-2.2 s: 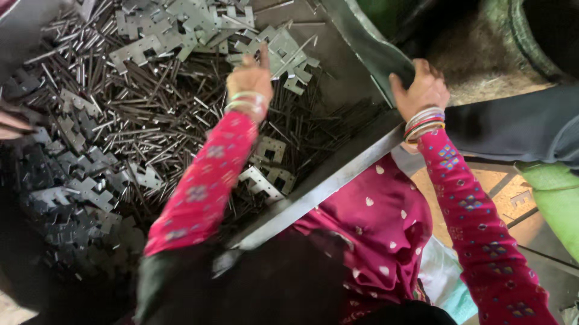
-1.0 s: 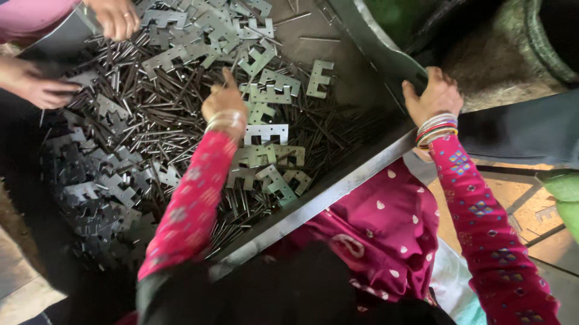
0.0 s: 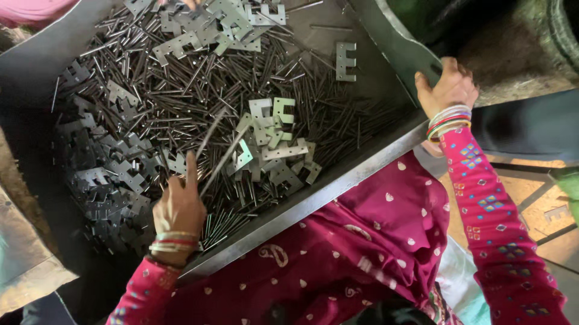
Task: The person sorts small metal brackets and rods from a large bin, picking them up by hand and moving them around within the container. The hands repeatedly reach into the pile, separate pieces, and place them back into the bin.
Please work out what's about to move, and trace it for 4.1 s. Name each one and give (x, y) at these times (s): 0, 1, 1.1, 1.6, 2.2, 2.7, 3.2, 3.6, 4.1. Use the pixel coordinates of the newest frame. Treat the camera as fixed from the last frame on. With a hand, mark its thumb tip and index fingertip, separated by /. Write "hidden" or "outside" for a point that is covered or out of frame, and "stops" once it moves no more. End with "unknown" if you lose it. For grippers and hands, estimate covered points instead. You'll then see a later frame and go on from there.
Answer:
U-shaped metal tongs: (212, 158) (292, 181) (271, 184) (216, 188) (131, 252) (56, 290) (80, 304) (63, 269) (113, 264)
notched metal hinge plate: (346, 61) (346, 61) (346, 61) (356, 70) (336, 90) (189, 247) hidden hidden hidden
left hand: (192, 196)/(189, 150) (261, 184)/(271, 153) (237, 190)/(247, 161) (216, 214)/(204, 188) (219, 215)/(202, 196) (189, 210)/(203, 194) (102, 278)/(104, 268) (99, 296)/(105, 297) (97, 290)/(103, 295)
right hand: (420, 76)/(445, 64) (412, 68)/(435, 60) (412, 68)/(437, 58) (358, 81)/(365, 64) (351, 85)/(359, 61) (258, 161)/(253, 143) (191, 212)/(191, 207) (137, 217)/(134, 200) (188, 195)/(162, 191)

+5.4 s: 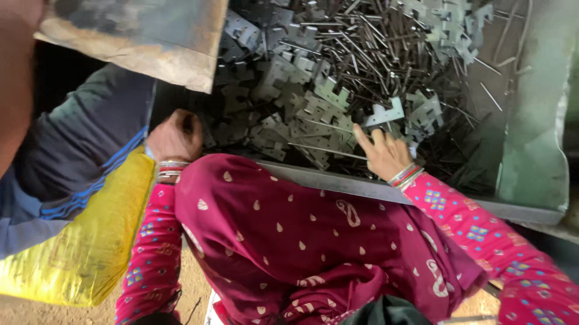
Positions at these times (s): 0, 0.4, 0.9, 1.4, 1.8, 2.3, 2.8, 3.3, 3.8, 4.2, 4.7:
U-shaped metal tongs: (335, 142) (335, 100) (284, 109) stops
notched metal hinge plate: hidden hidden hidden (434, 146) (478, 137) (478, 119) (421, 137) (427, 145) (421, 145) (422, 147) (380, 124)
notched metal hinge plate: hidden hidden (356, 90) (356, 90) (348, 89) (360, 82) (371, 106) (341, 91) stops
notched metal hinge plate: hidden hidden hidden hidden hidden hidden hidden hidden (356, 107) (380, 64) (364, 127)
left hand: (194, 115)/(190, 116) (194, 116)/(187, 114) (313, 101)/(304, 88) (331, 112)/(335, 101) (329, 115)/(330, 105) (344, 71)/(349, 52) (374, 105)/(374, 102) (337, 139)/(336, 130) (354, 115)/(355, 113) (375, 65)/(363, 27) (371, 132)/(371, 121)
right hand: (370, 146)/(351, 124) (336, 133)/(349, 106) (383, 130)/(400, 127) (426, 146)/(429, 143) (466, 120)/(444, 125) (445, 116)/(447, 118) (414, 125)/(405, 123) (402, 141)/(397, 136) (399, 141)/(392, 138) (401, 138)/(396, 134) (393, 121)/(375, 119)

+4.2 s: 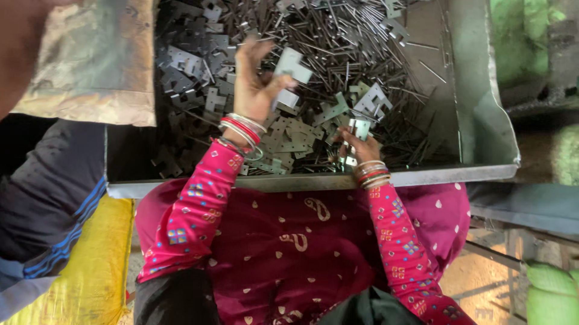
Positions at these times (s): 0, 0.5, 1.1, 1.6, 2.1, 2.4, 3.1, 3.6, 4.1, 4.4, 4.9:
notched metal hinge plate: (355, 140) (313, 127) (189, 91) (66, 54) (66, 54) (66, 54) (66, 54) hidden hidden hidden hidden
notched metal hinge plate: (290, 74) (308, 131) hidden hidden hidden hidden hidden hidden hidden hidden hidden
notched metal hinge plate: (331, 109) (331, 109) (328, 112) (332, 105) (369, 121) (350, 119) (333, 122) (242, 100) (141, 75) (74, 59) (74, 59)
notched metal hinge plate: hidden hidden hidden hidden (259, 87) (305, 88) (325, 127) hidden hidden hidden hidden
notched metal hinge plate: hidden hidden hidden hidden hidden hidden hidden (351, 149) (347, 137) (390, 129) (331, 126)
left hand: (285, 77)/(265, 45) (315, 134)/(314, 124) (73, 41)/(59, 24) (270, 116)/(266, 120) (266, 107)/(267, 111) (291, 89)/(289, 87) (326, 138)/(324, 118) (106, 37)/(105, 40) (169, 36)/(167, 42) (290, 140)/(287, 140) (288, 155)/(287, 148)
right hand: (345, 133)/(341, 130) (331, 119)/(318, 121) (345, 112)/(355, 108) (348, 109)/(351, 108) (358, 111)/(356, 118) (330, 126)/(339, 117) (341, 118)/(331, 120) (359, 139)/(368, 131) (356, 139)/(360, 132) (419, 123)/(405, 117) (329, 139)/(329, 139)

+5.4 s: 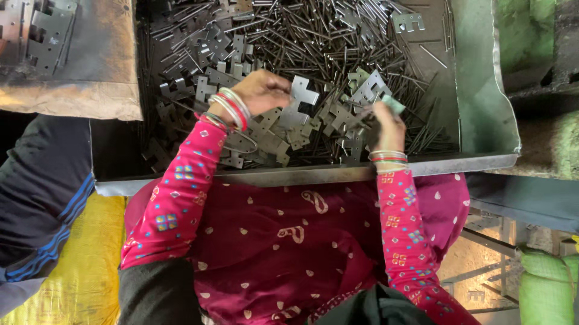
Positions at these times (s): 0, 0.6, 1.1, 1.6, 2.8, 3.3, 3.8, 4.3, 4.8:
notched metal hinge plate: (382, 113) (320, 116) (303, 103) (309, 106) hidden hidden hidden hidden hidden
notched metal hinge plate: (298, 102) (315, 118) (305, 101) (312, 103) hidden hidden hidden hidden hidden
notched metal hinge plate: hidden hidden (352, 145) (357, 135) (344, 138) (387, 127) (371, 91) (354, 124) (225, 90)
notched metal hinge plate: hidden hidden hidden hidden (242, 102) (245, 101) (307, 70) (312, 91) hidden
left hand: (290, 102)/(291, 102) (310, 128)/(313, 108) (294, 111)/(296, 96) (299, 111)/(301, 98) (204, 30)/(193, 36) (268, 120)/(264, 122) (289, 65)/(299, 71) (321, 105)/(312, 91) (174, 44)/(170, 44)
right hand: (379, 107)/(371, 110) (325, 119)/(315, 115) (355, 139)/(360, 131) (367, 128)/(371, 129) (366, 127)/(366, 131) (392, 112)/(384, 115) (362, 95)/(369, 92) (355, 108)/(342, 111) (355, 129)/(366, 117)

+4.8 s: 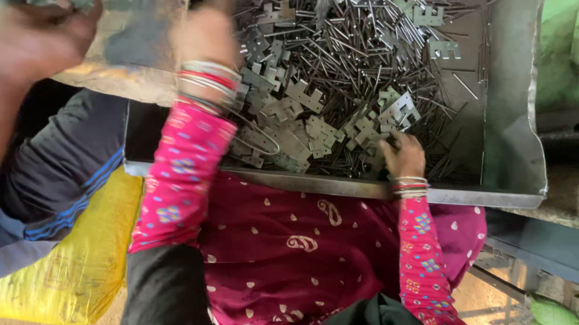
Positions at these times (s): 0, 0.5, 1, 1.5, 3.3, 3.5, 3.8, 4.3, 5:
notched metal hinge plate: (261, 89) (105, 25) (105, 25) (105, 25) hidden hidden hidden hidden hidden
notched metal hinge plate: (378, 161) (374, 156) (434, 145) (343, 82) hidden hidden hidden hidden hidden
notched metal hinge plate: hidden hidden hidden hidden (360, 135) (363, 136) (370, 124) (372, 121) (407, 142)
notched metal hinge plate: hidden hidden hidden hidden (318, 142) (318, 142) (318, 142) (322, 143) (343, 100)
left hand: (218, 38)/(214, 37) (232, 37)/(222, 31) (326, 133)/(329, 127) (323, 130)/(323, 124) (104, 9)/(112, 18) (168, 13)/(161, 5) (290, 96)/(289, 94) (323, 139)/(325, 134) (348, 102)/(342, 95)
right hand: (380, 143)/(392, 133) (376, 150)/(384, 144) (443, 139)/(434, 134) (342, 92)/(351, 86) (361, 148)/(368, 129) (362, 146)/(368, 130) (378, 128)/(381, 121) (366, 121)/(369, 126) (417, 125)/(403, 124)

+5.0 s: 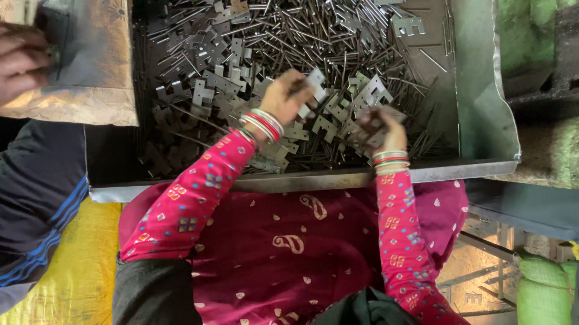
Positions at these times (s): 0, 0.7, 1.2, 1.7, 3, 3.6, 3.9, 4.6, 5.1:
notched metal hinge plate: hidden (325, 130) (334, 129) (390, 132) (353, 129) hidden hidden hidden hidden
notched metal hinge plate: hidden hidden hidden (251, 93) (305, 82) hidden hidden hidden hidden
notched metal hinge plate: (372, 94) (372, 94) (372, 94) (372, 94) (372, 94) (366, 98) (378, 91) (404, 76) (383, 104)
left hand: (314, 94)/(308, 88) (92, 18)/(99, 29) unknown
right hand: (388, 109)/(374, 109) (318, 140)/(329, 126) (326, 124)/(330, 121) (416, 119)/(382, 112) (361, 111)/(349, 107) (360, 97)/(376, 87) (380, 83)/(388, 78) (423, 95)/(423, 86) (377, 109)/(381, 106)

